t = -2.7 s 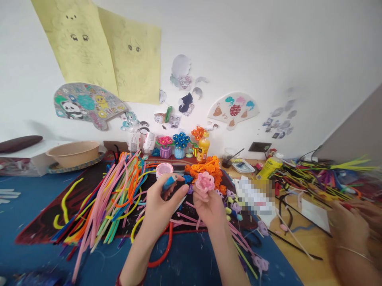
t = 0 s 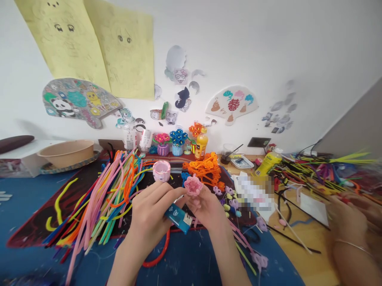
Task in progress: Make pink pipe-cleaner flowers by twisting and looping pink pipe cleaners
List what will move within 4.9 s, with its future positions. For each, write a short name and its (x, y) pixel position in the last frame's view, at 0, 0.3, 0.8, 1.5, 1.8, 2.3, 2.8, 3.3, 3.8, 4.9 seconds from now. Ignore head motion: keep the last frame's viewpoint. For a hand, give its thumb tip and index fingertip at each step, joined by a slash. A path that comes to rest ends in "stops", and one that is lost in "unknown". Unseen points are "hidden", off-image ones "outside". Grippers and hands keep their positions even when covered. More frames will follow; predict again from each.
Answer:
pink pipe-cleaner flower: (193, 186) (193, 187) (190, 190) (207, 180) (202, 172) (177, 164) (171, 174) (172, 169) (173, 176) (198, 172)
blue lighter: (178, 218) (171, 201) (175, 194) (173, 181) (170, 186) (160, 185) (160, 185) (168, 185) (165, 186) (170, 187)
left hand: (185, 199)/(187, 194) (187, 199)/(182, 189) (191, 195)/(190, 187) (175, 184)/(180, 185) (166, 176)/(174, 196) (159, 176)/(164, 193) (159, 175)/(164, 192) (166, 180)/(169, 197) (161, 179)/(164, 195) (173, 184)/(170, 189)
right hand: (194, 187)/(194, 191) (195, 187)/(195, 192) (190, 190)/(194, 199) (203, 173)/(211, 176) (209, 162)/(209, 162) (189, 150)/(190, 155) (180, 157)/(183, 162) (182, 153)/(184, 157) (182, 159)/(184, 164) (195, 171)/(203, 167)

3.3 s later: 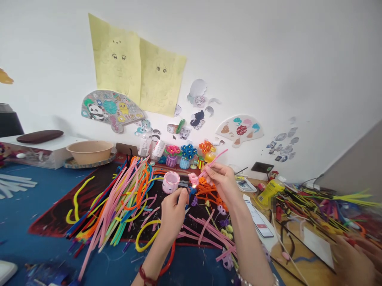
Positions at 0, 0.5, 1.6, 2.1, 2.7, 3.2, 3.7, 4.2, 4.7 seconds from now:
pink pipe-cleaner flower: (194, 180) (195, 186) (214, 186) (207, 187) (187, 183) (195, 190) (197, 192) stops
left hand: (184, 189)/(184, 206) (180, 188)/(181, 203) (186, 194)/(181, 199) (176, 202)/(178, 200) (193, 193)/(193, 194) (193, 200)/(192, 209) (197, 202)/(196, 211) stops
right hand: (205, 168)/(205, 171) (204, 172)/(204, 177) (211, 185)/(218, 183) (203, 189)/(211, 189) (194, 197)/(195, 195) (217, 201)/(216, 193) (205, 193)/(203, 195) stops

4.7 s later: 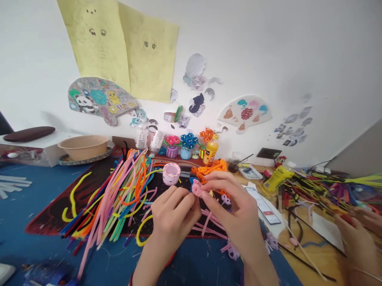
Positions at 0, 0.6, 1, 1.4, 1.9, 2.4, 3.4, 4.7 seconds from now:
pink pipe-cleaner flower: (198, 189) (200, 188) (201, 188) (203, 191) (198, 192) (207, 195) (200, 176) (215, 201)
left hand: (194, 197)/(197, 206) (194, 196)/(199, 196) (193, 197)/(200, 197) (194, 198)/(201, 199) (199, 198)/(200, 200) (208, 205)/(206, 205) (191, 184)/(191, 187) (223, 211)/(216, 222)
right hand: (204, 191)/(202, 193) (212, 195)/(210, 186) (212, 198)/(207, 184) (213, 198)/(206, 184) (197, 209)/(193, 211) (202, 220)/(191, 232) (217, 217)/(208, 223) (228, 256)/(223, 258)

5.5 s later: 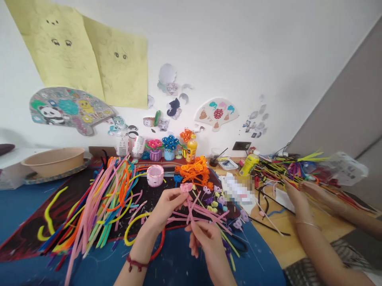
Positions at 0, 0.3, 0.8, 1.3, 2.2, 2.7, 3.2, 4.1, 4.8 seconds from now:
pink pipe-cleaner flower: (187, 188) (187, 191) (181, 176) (213, 186) (217, 191) (217, 191) (217, 191) hidden hidden
short pink pipe cleaner: hidden hidden hidden hidden hidden (200, 208) (196, 182) (174, 190) (169, 191)
left hand: (190, 193)/(191, 201) (191, 197)/(193, 199) (182, 186)/(180, 182) (184, 192)/(182, 190) (180, 195)/(180, 196) (190, 207)/(189, 214) (188, 196)/(187, 203) (174, 185)/(175, 186) (163, 180)/(162, 182)
right hand: (191, 220)/(184, 231) (193, 222)/(187, 229) (212, 206)/(207, 211) (236, 214)/(232, 217) (233, 219)/(230, 217) (211, 222)/(205, 217) (197, 198)/(192, 200) (180, 200)/(176, 203) (182, 201)/(178, 207)

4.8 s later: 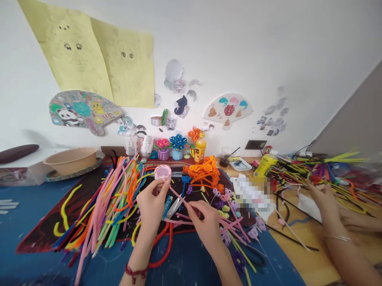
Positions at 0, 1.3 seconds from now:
short pink pipe cleaner: (176, 194) (193, 195)
left hand: (170, 182)/(169, 183) (194, 190)/(197, 197)
right hand: (190, 205)/(185, 210) (204, 200)/(203, 195)

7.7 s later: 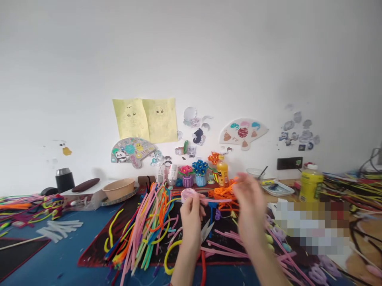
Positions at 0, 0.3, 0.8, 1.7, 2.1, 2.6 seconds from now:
short pink pipe cleaner: (212, 201) (205, 197) (208, 199) (219, 193) (236, 190) (234, 196)
left hand: (198, 193)/(204, 199) (195, 191)/(198, 195) (206, 197)/(205, 196) (216, 207)/(215, 199) (223, 226)/(225, 232) (220, 230)/(220, 233)

